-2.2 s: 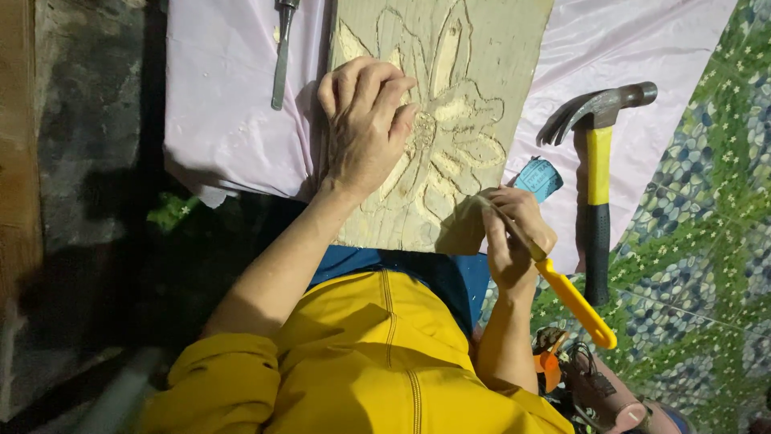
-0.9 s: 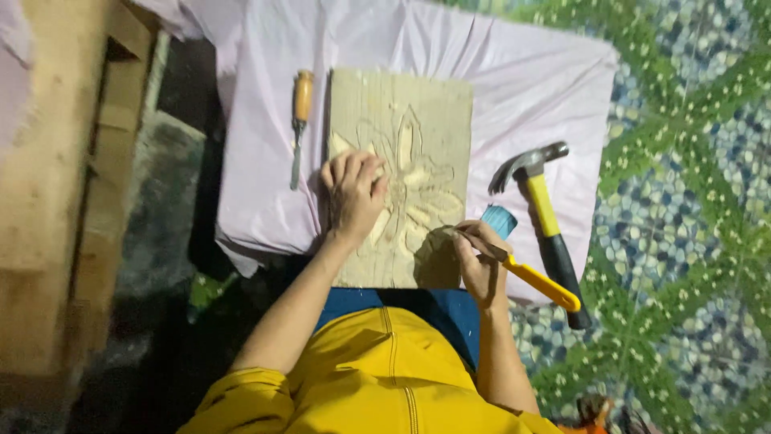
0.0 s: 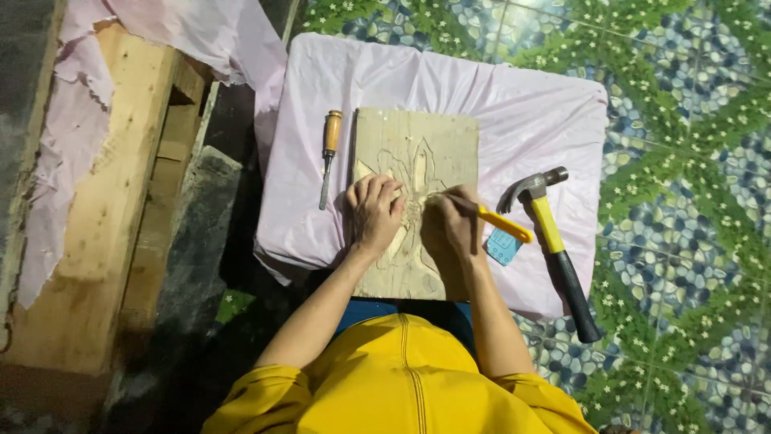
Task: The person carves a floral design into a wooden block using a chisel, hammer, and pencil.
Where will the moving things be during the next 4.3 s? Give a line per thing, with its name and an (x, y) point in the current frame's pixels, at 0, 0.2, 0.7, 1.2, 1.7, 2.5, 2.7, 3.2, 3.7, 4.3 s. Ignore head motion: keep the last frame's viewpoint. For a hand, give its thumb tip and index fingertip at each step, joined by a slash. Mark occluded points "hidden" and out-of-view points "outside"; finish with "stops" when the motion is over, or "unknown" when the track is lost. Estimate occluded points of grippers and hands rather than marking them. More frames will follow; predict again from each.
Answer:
yellow-handled metal carving tool: (481, 211) (485, 206) (461, 179) (483, 188) (482, 193) (486, 194) (492, 193) (491, 199) (479, 200) (485, 193)
right hand: (435, 196)/(440, 192) (443, 188)/(445, 184) (434, 161)/(437, 159) (440, 171)/(443, 169) (445, 186)/(443, 182) (446, 183)/(448, 179) (454, 187)/(458, 187) (455, 190)/(457, 188) (438, 188)/(440, 182) (446, 185)/(447, 179)

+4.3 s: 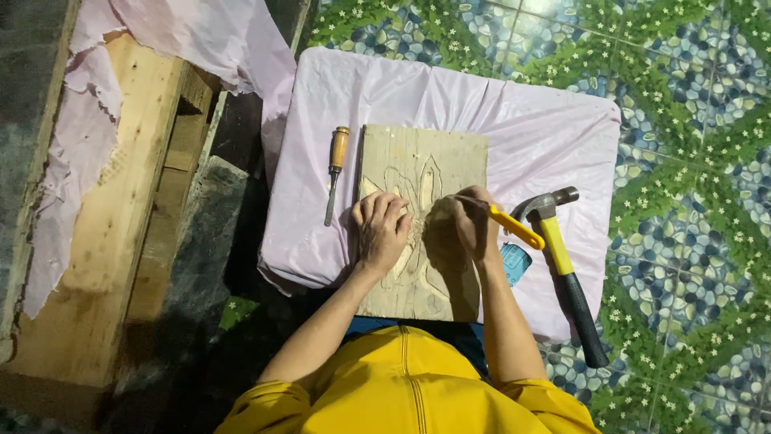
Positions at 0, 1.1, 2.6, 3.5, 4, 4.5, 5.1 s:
yellow-handled metal carving tool: (493, 211) (466, 212) (513, 211) (515, 201) (505, 208) (511, 211) (522, 215)
left hand: (412, 213)/(407, 204) (479, 215)/(476, 208) (448, 227)/(451, 219) (409, 204)/(406, 194) stops
right hand: (453, 202)/(454, 196) (445, 224)/(452, 227) (461, 217)/(462, 209) (472, 202)/(471, 203) (467, 205)/(464, 204) (468, 205)/(468, 206) (471, 205)/(473, 205)

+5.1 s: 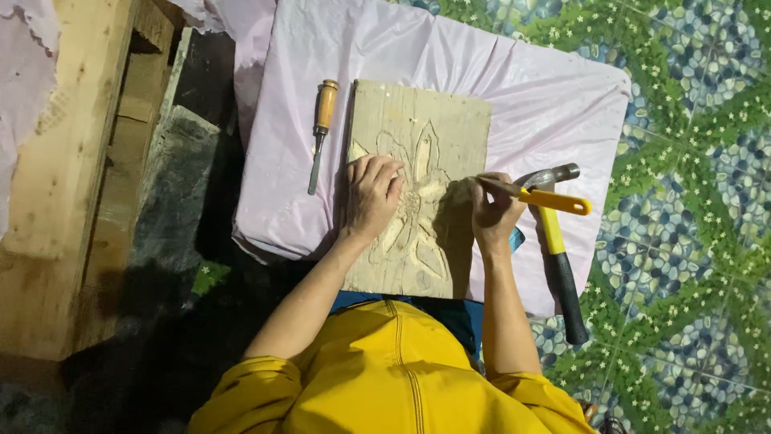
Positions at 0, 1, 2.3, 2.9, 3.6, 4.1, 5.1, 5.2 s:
yellow-handled metal carving tool: (524, 194) (490, 185) (492, 180) (506, 186) (501, 188) (516, 191) (525, 196) (514, 195)
left hand: (402, 177)/(402, 167) (394, 181)/(387, 166) stops
right hand: (471, 180)/(474, 180) (444, 176)/(445, 174) (446, 171)/(449, 171) (455, 172)/(461, 170) (451, 171)/(459, 172) (462, 176)/(468, 176) (470, 178)/(472, 180) (464, 179)/(466, 179)

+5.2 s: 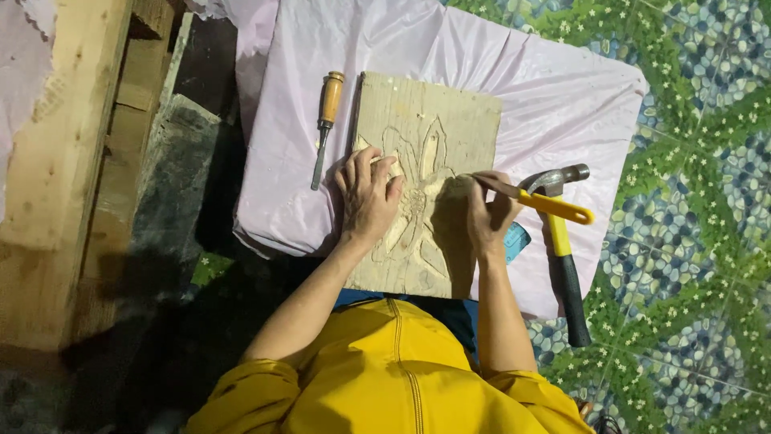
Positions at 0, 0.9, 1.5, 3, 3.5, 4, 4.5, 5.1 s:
yellow-handled metal carving tool: (523, 195) (530, 202) (536, 206) (480, 204) (469, 200) (481, 176) (478, 182) (483, 185)
left hand: (400, 177)/(393, 162) (400, 179)/(393, 162) (400, 178)/(392, 163) (383, 171)/(382, 162) (386, 171)/(383, 162) stops
right hand: (471, 177)/(473, 178) (486, 179)/(485, 184) (486, 184)/(484, 189) (433, 189)/(436, 185) (430, 181)/(432, 181) (436, 152)/(440, 157) (432, 176)/(433, 177) (437, 171)/(437, 174)

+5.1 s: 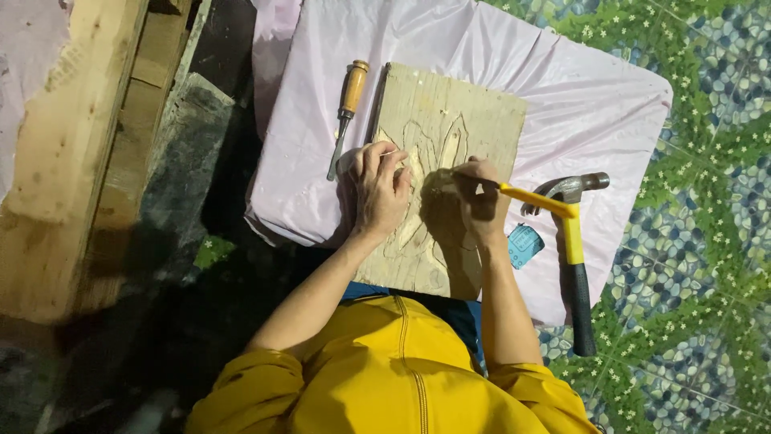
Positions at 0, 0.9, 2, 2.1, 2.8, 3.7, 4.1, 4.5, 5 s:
yellow-handled metal carving tool: (504, 188) (480, 174) (482, 172) (482, 174) (481, 174) (487, 171) (491, 177) (491, 182) (491, 173)
right hand: (457, 170)/(456, 173) (436, 162)/(436, 157) (438, 162)/(434, 157) (438, 163)/(439, 158) (435, 163)/(436, 155) (440, 161)/(441, 154) (449, 167)/(445, 163) (442, 175)/(443, 170) (442, 162)/(442, 158)

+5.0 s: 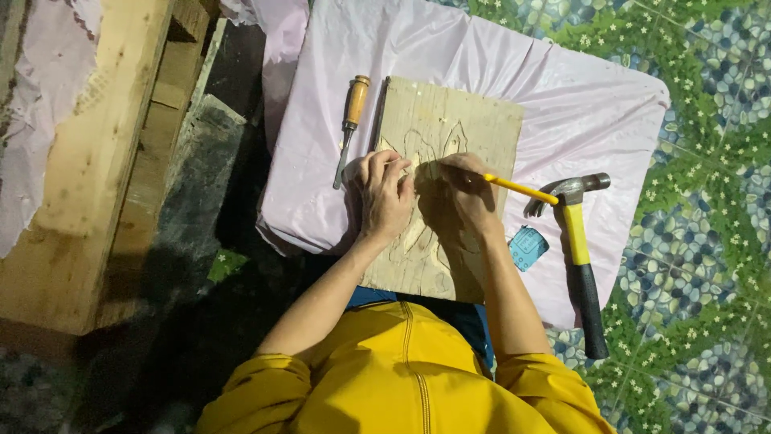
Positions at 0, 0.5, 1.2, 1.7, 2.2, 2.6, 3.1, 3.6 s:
right hand: (442, 168)/(441, 165) (440, 187)/(442, 184) (439, 168)/(437, 164) (446, 185)/(443, 179) (446, 162)/(446, 157) (453, 163)/(449, 160) (447, 168)/(451, 163) (460, 170)/(452, 166)

